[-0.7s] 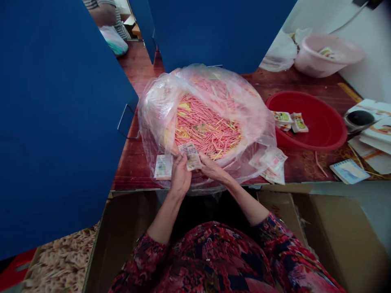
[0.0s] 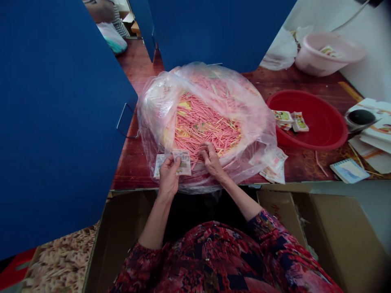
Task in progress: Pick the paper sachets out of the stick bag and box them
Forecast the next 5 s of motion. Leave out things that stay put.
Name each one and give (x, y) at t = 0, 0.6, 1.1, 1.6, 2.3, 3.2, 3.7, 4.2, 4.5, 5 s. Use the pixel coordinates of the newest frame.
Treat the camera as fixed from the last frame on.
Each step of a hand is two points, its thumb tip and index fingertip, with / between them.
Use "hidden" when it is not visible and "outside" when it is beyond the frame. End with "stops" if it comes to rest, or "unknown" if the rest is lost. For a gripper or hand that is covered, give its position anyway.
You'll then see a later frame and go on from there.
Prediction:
printed paper sachet: (181, 163) (188, 167) (175, 165) (178, 166) (191, 171) (191, 160) (201, 164) (272, 157) stops
handful of pink sticks: (203, 155) (206, 152) (190, 161) (203, 156) (197, 151) hidden hidden hidden hidden hidden
left hand: (182, 158)/(179, 156) (183, 162)/(185, 160) (171, 160)/(175, 160) (174, 161)/(176, 162) (187, 164)/(189, 161) (186, 160)/(184, 158) (194, 164)/(195, 161) (158, 165)/(152, 163) (155, 164)/(153, 164) (160, 166)/(155, 165)
right hand: (201, 152)/(199, 148) (206, 141)/(205, 141) (189, 165)/(185, 162) (201, 149)/(201, 147) (200, 138)/(202, 140) (194, 155)/(196, 159) (202, 155)/(202, 161) (291, 146)/(286, 150) (285, 150)/(288, 146) (200, 153)/(196, 149)

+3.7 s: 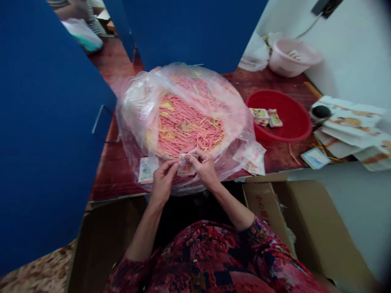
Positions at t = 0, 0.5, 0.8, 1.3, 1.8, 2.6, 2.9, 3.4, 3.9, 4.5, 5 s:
printed paper sachet: (186, 164) (254, 152) stops
printed paper sachet: (148, 169) (148, 169) (148, 169) (148, 169) (143, 171) (149, 159) (169, 149) (157, 158) (154, 161) (158, 162) (160, 161)
left hand: (180, 164)/(181, 162) (143, 168)/(137, 167) (141, 168)/(138, 168) (146, 169)/(140, 169) (137, 170)/(134, 171) (148, 158)/(146, 156) (166, 147)/(165, 144) (154, 157)/(152, 153) (151, 160)/(149, 156) (155, 160)/(152, 157) (157, 160)/(155, 157)
right hand: (187, 155)/(187, 160) (269, 141)/(265, 145) (264, 144)/(266, 141) (187, 153)/(183, 150) (187, 154)/(186, 151) (181, 144)/(187, 148) (174, 156)/(180, 158) (182, 163)/(177, 161) (186, 148)/(186, 147) (188, 138)/(188, 143) (184, 149)/(184, 146)

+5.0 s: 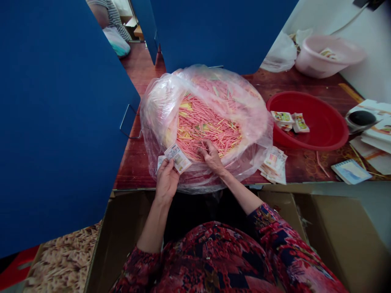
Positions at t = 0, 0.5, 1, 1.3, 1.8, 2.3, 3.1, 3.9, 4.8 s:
printed paper sachet: (178, 159) (186, 155) (185, 158) (184, 159) (185, 158) (190, 165) (194, 170) stops
left hand: (174, 158)/(172, 155) (182, 154)/(180, 151) (180, 158)/(179, 155) (180, 158)/(178, 154) (182, 159)/(179, 157) (190, 163)/(189, 162) (192, 167)/(193, 167) (192, 165)/(194, 163) (192, 165)/(195, 162)
right hand: (200, 149)/(199, 146) (205, 138)/(206, 138) (202, 141)/(206, 141) (202, 138)/(203, 134) (205, 140)/(204, 138) (190, 156)/(195, 159) (208, 135)/(210, 140) (203, 141)/(201, 145) (205, 140)/(201, 146)

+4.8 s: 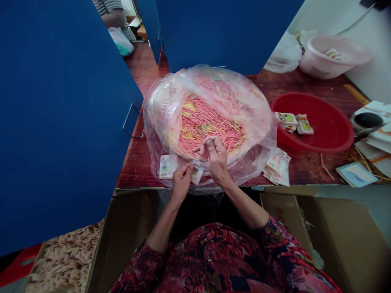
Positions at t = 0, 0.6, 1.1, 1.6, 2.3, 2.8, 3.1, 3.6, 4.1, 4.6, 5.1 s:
printed paper sachet: (197, 171) (196, 167) (196, 160) (213, 165) (263, 152) stops
printed paper sachet: (168, 166) (168, 166) (168, 166) (168, 166) (168, 166) (163, 165) (172, 165) (176, 168) (175, 168) (178, 154) (172, 159)
left hand: (195, 165)/(197, 161) (192, 163)/(194, 160) (191, 159)/(188, 157) (201, 165)/(201, 162) (166, 164)/(161, 162) (158, 162)/(156, 162) (172, 166)/(171, 166) (172, 165)/(174, 168) (171, 164)/(173, 168) (175, 151)/(177, 153) (170, 155)/(171, 158)
right hand: (209, 140)/(205, 145) (198, 150)/(193, 153) (200, 156)/(204, 158) (220, 155)/(219, 161) unknown

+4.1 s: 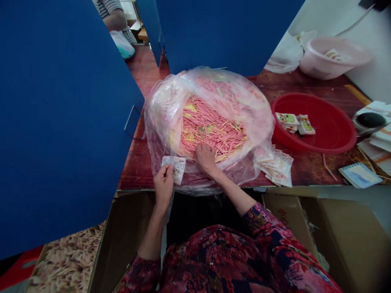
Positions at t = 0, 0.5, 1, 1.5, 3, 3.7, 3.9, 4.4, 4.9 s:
printed paper sachet: (177, 169) (179, 155) (174, 160) (183, 143) (192, 165) (196, 169) stops
handful of pink sticks: hidden hidden hidden (198, 154) (209, 155) (201, 152) (199, 154) (201, 154) hidden
left hand: (173, 166)/(175, 169) (177, 152)/(179, 154) (172, 156)/(172, 159) (181, 139)/(182, 141) (188, 160)/(190, 162) (193, 162)/(195, 162) (192, 161)/(194, 160) (195, 161)/(195, 161) (195, 162)/(196, 160)
right hand: (199, 152)/(197, 150) (202, 151)/(199, 152) (198, 152)/(197, 151) (198, 155)/(201, 159) (208, 142)/(210, 141) (203, 141)/(201, 144) (200, 146)/(197, 149) (206, 145)/(201, 148) (203, 146)/(198, 150)

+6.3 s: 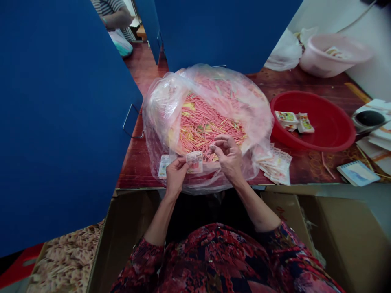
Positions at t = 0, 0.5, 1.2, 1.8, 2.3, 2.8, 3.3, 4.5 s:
printed paper sachet: (194, 162) (196, 165) (196, 166) (278, 152) hidden hidden hidden hidden
bundle of filled paper sachets: (276, 165) (276, 165) (276, 165) (276, 165) (276, 165) (281, 157) (279, 155) (293, 171)
left hand: (193, 161)/(189, 161) (195, 163)/(192, 162) (192, 160)/(191, 160) (188, 162)/(185, 161) (265, 179)/(268, 174) (260, 149)/(257, 147) (261, 152)/(260, 150) (265, 175)/(265, 157)
right hand: (212, 147)/(213, 143) (198, 151)/(197, 148) (192, 156)/(195, 158) (292, 143)/(286, 148) (270, 140)/(265, 141) (287, 156)/(288, 166) (268, 154)/(278, 157) (276, 181)/(284, 163)

